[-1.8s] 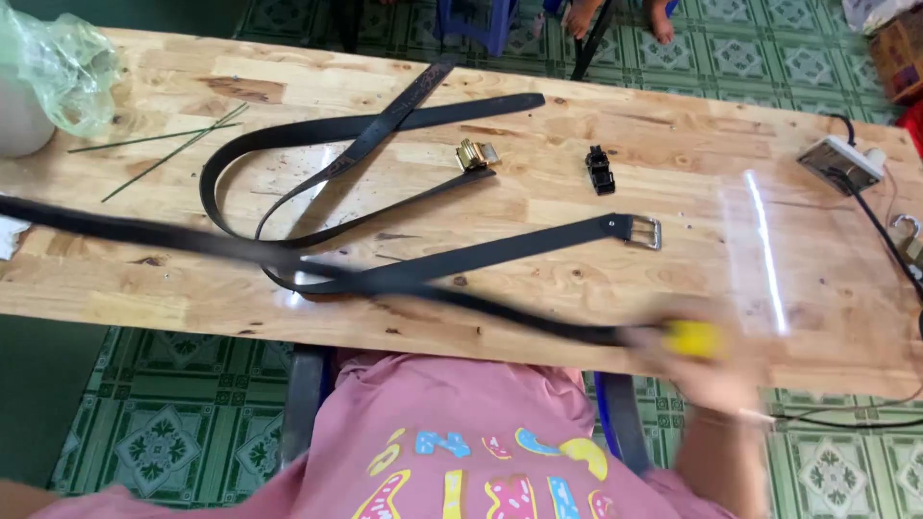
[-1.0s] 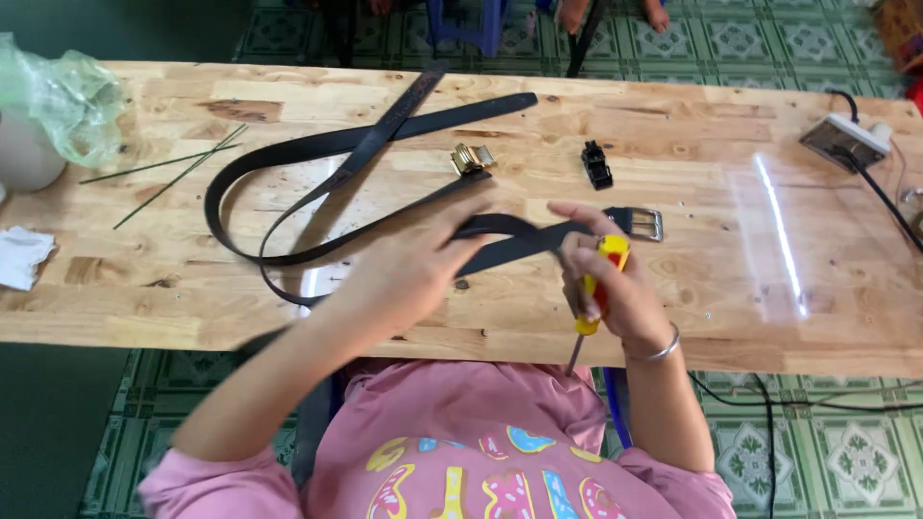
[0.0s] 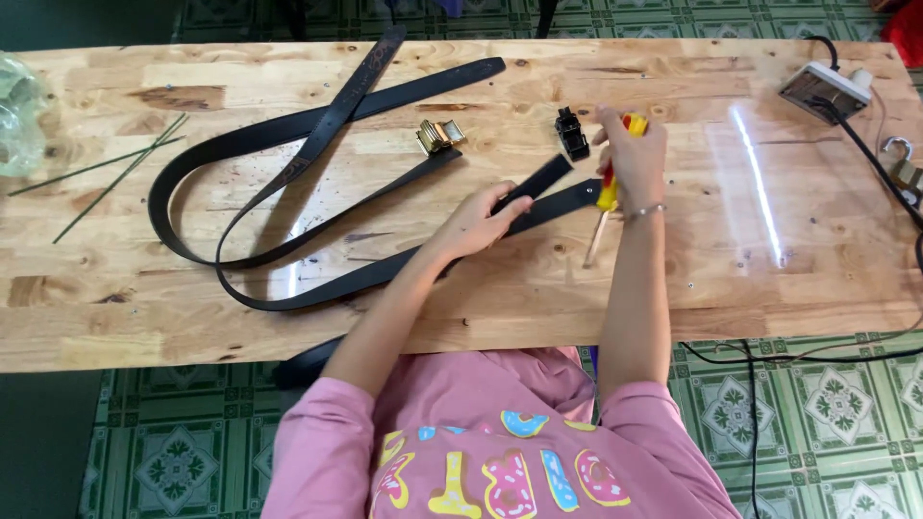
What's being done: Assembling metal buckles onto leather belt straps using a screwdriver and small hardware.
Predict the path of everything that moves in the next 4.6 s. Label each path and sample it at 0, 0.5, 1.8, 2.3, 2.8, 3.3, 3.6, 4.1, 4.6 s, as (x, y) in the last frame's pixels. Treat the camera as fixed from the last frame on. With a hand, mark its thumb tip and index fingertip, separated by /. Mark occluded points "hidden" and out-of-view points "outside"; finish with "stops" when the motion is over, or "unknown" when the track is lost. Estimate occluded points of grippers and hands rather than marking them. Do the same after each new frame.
yellow and red screwdriver: (610, 190) (593, 144) (598, 201) (591, 204) (616, 219) (619, 219) (618, 220) (617, 223) (609, 225)
narrow black belt strap: (300, 368) (306, 370) (426, 281) (301, 369) stops
black metal buckle: (571, 134) (569, 127) (576, 129) (556, 138) (558, 194) (557, 194) (555, 199) (551, 201) (546, 209)
left hand: (531, 210)/(536, 210) (525, 208)/(535, 220) (500, 195)/(511, 207) (493, 197)/(507, 187) (504, 209)/(520, 194) (508, 214)/(525, 201) (509, 219)/(527, 205) (505, 219)/(522, 206) (504, 223)/(521, 221)
right hand: (587, 124)/(594, 133) (559, 147)/(591, 137) (596, 132)/(574, 132) (570, 153)/(574, 140) (570, 216)/(567, 179) (566, 211)/(562, 170) (566, 216)/(557, 177) (561, 218)/(556, 183) (556, 227)/(548, 193)

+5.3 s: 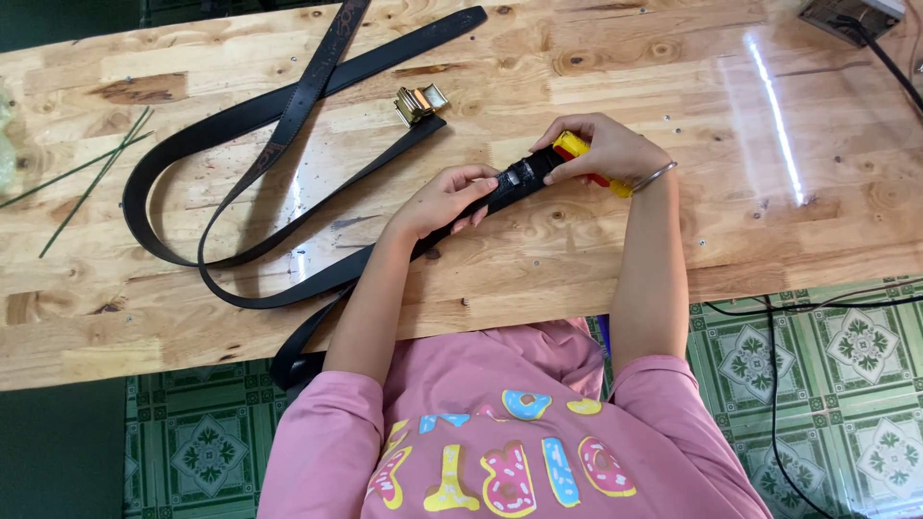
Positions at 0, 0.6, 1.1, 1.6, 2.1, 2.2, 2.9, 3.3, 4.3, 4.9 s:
yellow and red screwdriver: (607, 182) (603, 183) (607, 182) (610, 181) (615, 180) (617, 179) (619, 176) (612, 171) (616, 83) (644, 113)
narrow black belt strap: (288, 362) (283, 361) (286, 360) (285, 358) (289, 355) (288, 355) (292, 348) (296, 351) (366, 290) (366, 290)
black metal buckle: (531, 169) (529, 171) (529, 170) (531, 166) (535, 161) (538, 160) (539, 155) (536, 144) (546, 132) (546, 132)
left hand: (492, 184)/(508, 185) (502, 188)/(516, 183) (501, 189)/(518, 182) (502, 185)/(516, 179) (510, 170)/(522, 174) (512, 168)/(525, 169) (528, 163)/(537, 169) (521, 156)/(525, 152) (428, 149)/(414, 123) (420, 147)/(402, 125)
right hand: (545, 187)/(537, 146) (544, 186)/(535, 145) (546, 186)/(537, 145) (547, 180)/(537, 141) (545, 181)/(536, 141) (544, 180)/(536, 141) (545, 178)/(537, 140) (539, 161)/(531, 123) (591, 85)/(593, 60) (503, 78)/(517, 37)

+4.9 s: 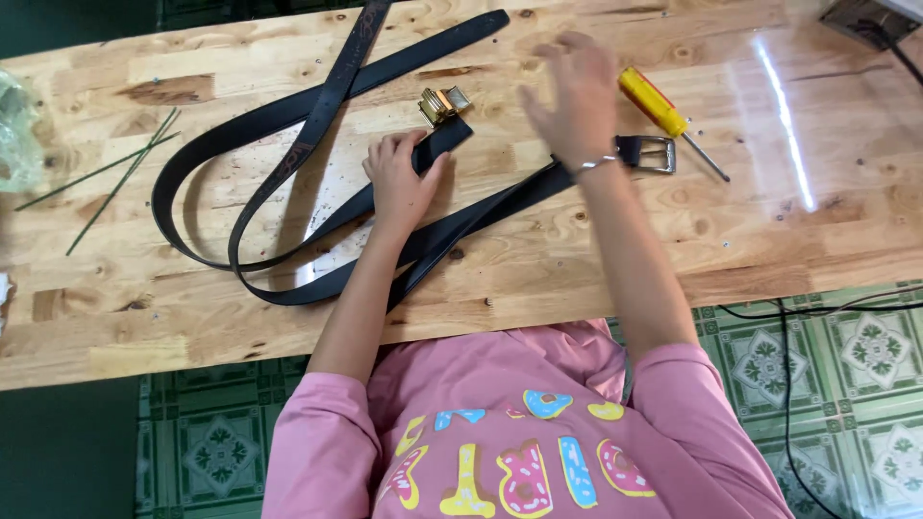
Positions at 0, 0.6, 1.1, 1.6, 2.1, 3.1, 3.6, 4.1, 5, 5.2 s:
gold metal buckle: (444, 104) (475, 99) (476, 143) (463, 145) (451, 142) (458, 141) (471, 140) (477, 140) (512, 117) (515, 119)
wide black belt strap: (169, 179) (149, 180) (157, 183) stops
left hand: (445, 152)/(426, 130) (463, 181)/(438, 164) (482, 180)/(455, 127) (462, 165)/(445, 124) (445, 163)/(434, 126) (450, 168)/(434, 128) (455, 171)/(444, 129) (462, 172)/(442, 131) (476, 180)/(454, 156) (475, 179)/(455, 159)
right hand: (528, 84)/(543, 45) (466, 103)/(468, 98) (496, 123)/(489, 127) (479, 127)/(477, 124) (474, 141)/(476, 109) (475, 156)/(476, 119) (482, 146)/(484, 110) (471, 152)/(476, 124) (509, 124)/(515, 102) (508, 126)/(519, 103)

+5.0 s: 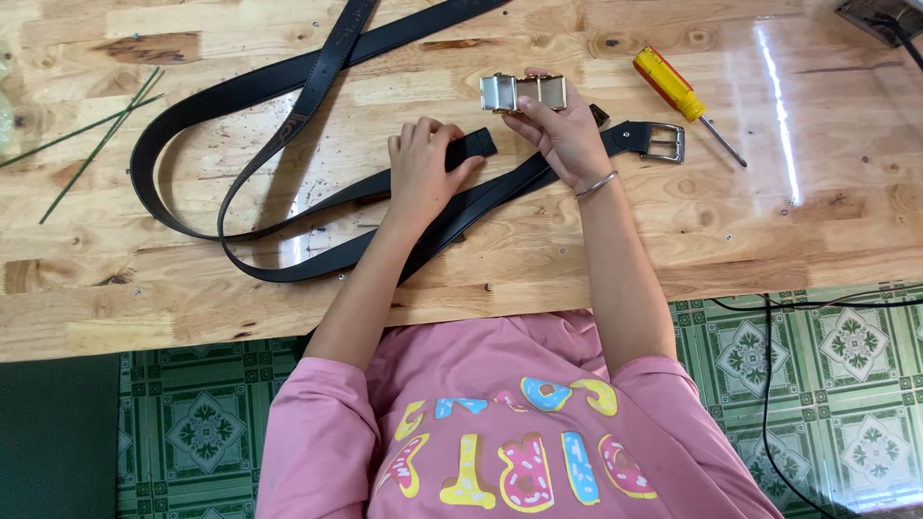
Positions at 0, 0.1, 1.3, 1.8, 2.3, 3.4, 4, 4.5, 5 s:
gold metal buckle: (524, 94) (527, 96) (503, 128) (531, 106) (527, 110) (529, 110) (524, 109) (508, 122) (506, 121)
left hand: (482, 159)/(460, 133) (482, 158)/(461, 137) (478, 164)/(469, 122) (478, 156)/(469, 123) (476, 155)/(468, 122) (478, 154)/(472, 121) (478, 156)/(473, 123) (474, 161)/(468, 117) (476, 159)/(464, 125)
right hand: (521, 101)/(527, 79) (519, 103)/(531, 80) (489, 135)/(503, 107) (513, 111)/(531, 87) (506, 116)/(523, 91) (512, 115)/(524, 91) (502, 120)/(518, 95) (501, 118)/(499, 104) (493, 128)/(503, 106)

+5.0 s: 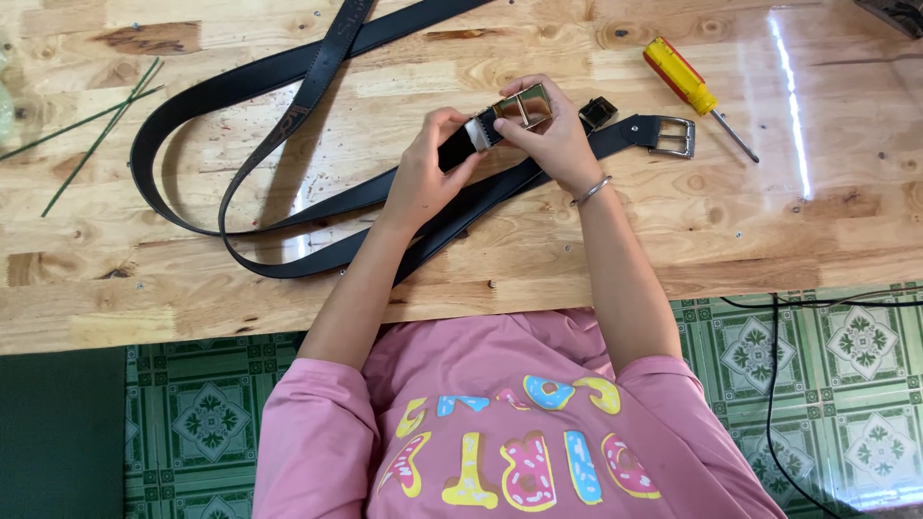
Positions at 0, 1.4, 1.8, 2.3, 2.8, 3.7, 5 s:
gold metal buckle: (512, 115) (517, 111) (525, 102) (520, 96) (517, 96) (506, 127) hidden
wide black belt strap: (146, 141) (150, 134) (152, 132) (151, 137) (150, 135) (146, 138) (145, 121)
left hand: (480, 154)/(468, 120) (492, 146)/(480, 116) (496, 141)/(482, 113) (494, 139)/(479, 104) (490, 136)/(467, 105) (488, 154)/(471, 108) (560, 141)/(571, 115)
right hand: (498, 122)/(509, 100) (497, 117)/(507, 95) (490, 134)/(498, 77) (491, 119)/(488, 103) (489, 106)/(491, 94) (534, 94)/(542, 65) (485, 32)/(478, 13)

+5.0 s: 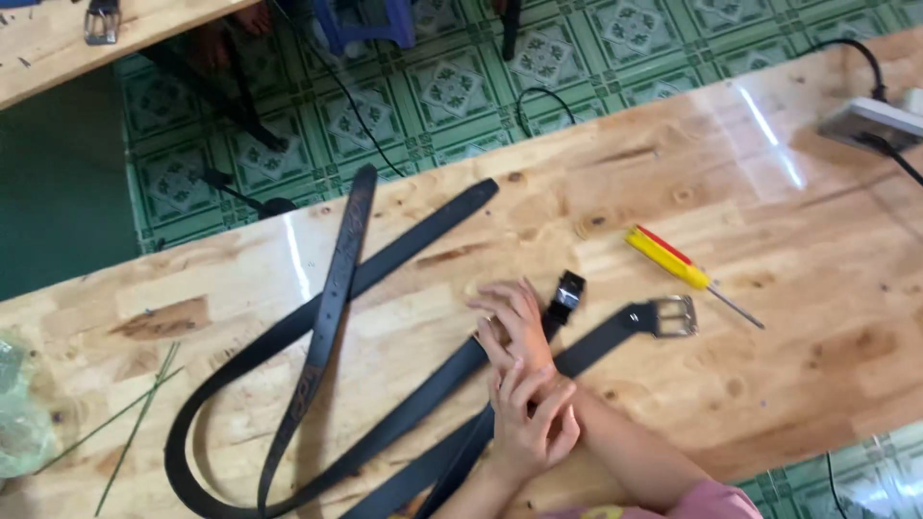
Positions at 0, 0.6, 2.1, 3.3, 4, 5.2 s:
yellow and red screwdriver: (694, 277) (694, 277) (659, 260) (679, 263) (672, 263) (669, 265)
narrow black belt strap: (438, 497) (438, 497) (438, 497) (438, 497) outside outside
left hand: (570, 413)/(576, 397) (550, 391)/(548, 363) (542, 390)/(544, 357) (472, 494)/(441, 459) outside outside
right hand: (477, 317)/(467, 303) (471, 320)/(461, 304) (647, 269)/(669, 249) (710, 269)/(703, 254) (697, 272)/(681, 254) (693, 272)/(676, 251)

